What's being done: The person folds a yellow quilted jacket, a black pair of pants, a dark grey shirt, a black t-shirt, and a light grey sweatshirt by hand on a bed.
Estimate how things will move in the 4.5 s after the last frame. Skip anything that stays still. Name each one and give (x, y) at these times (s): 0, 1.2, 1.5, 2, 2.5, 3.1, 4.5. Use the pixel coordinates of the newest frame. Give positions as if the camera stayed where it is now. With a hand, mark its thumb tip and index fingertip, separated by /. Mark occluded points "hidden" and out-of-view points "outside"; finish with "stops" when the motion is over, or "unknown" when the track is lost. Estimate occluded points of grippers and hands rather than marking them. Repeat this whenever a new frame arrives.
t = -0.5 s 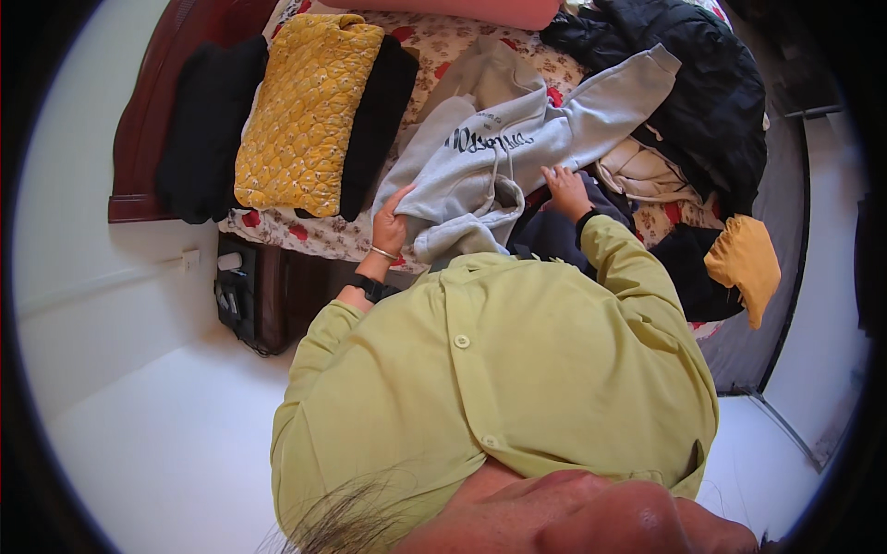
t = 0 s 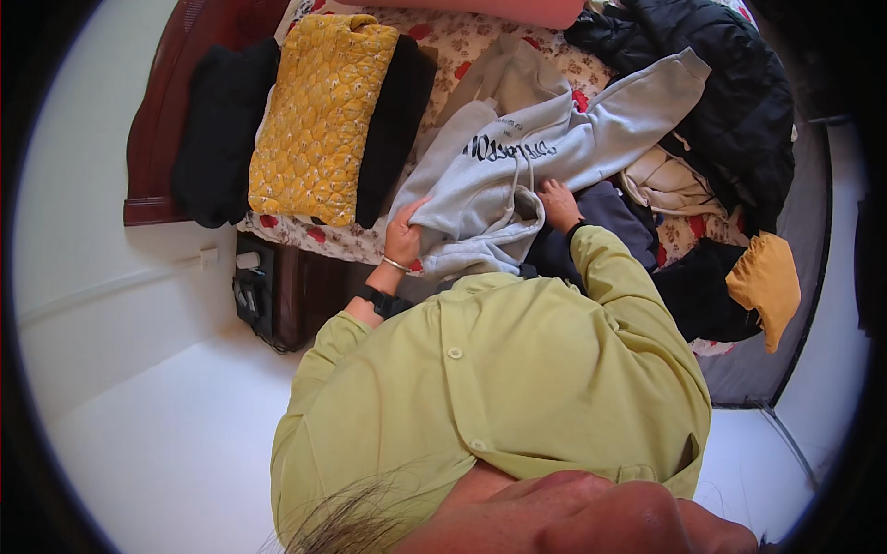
light grey hooded sweatshirt: (510, 158) (527, 129) (516, 176) (519, 152) (486, 118) (513, 166) (526, 166)
left hand: (422, 216)/(429, 199) (408, 127)/(414, 136) (424, 207)/(428, 206) (425, 156)/(427, 163) (357, 132)/(374, 128) (429, 187)/(435, 191) (397, 182)/(402, 160)
right hand: (539, 204)/(539, 197) (647, 97)/(646, 103) (594, 210)/(606, 197) (599, 120)/(611, 121) (646, 79)/(647, 91) (613, 192)/(624, 197) (656, 187)/(658, 179)

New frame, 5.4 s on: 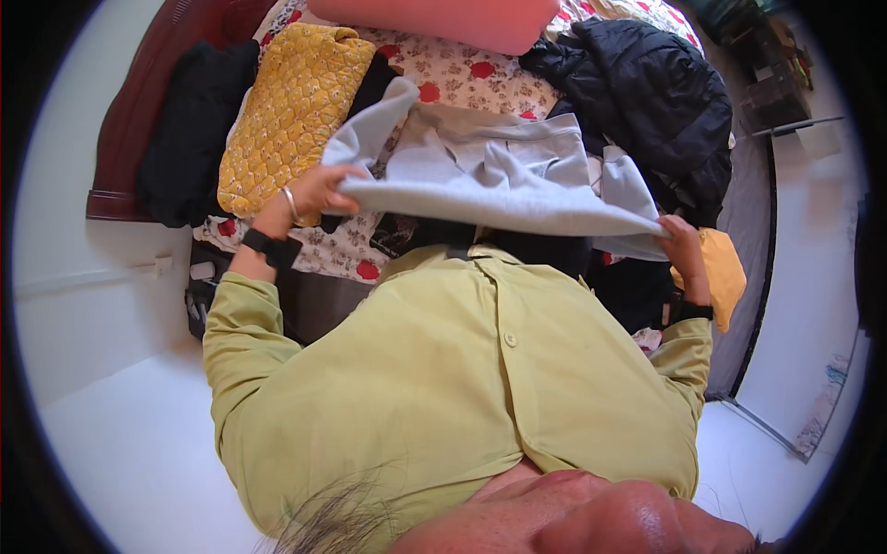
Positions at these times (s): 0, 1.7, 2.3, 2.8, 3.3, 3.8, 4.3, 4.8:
light grey hooded sweatshirt: (492, 175) (494, 194) (495, 195) (493, 194) (459, 193) (454, 196) (452, 192) (454, 183)
left hand: (352, 207)/(360, 180) (347, 267)/(356, 262) (421, 264)/(432, 250) (418, 274)/(438, 249) (416, 280)/(420, 261) (356, 245)/(360, 254) (405, 261)/(425, 242) (381, 219)/(365, 196)
right hand: (659, 236)/(660, 222) (614, 266)/(616, 264) (620, 241)/(633, 241) (641, 204)/(636, 200) (505, 274)/(486, 255) (527, 265)/(519, 249) (544, 257)/(540, 242) (452, 239)/(430, 235)

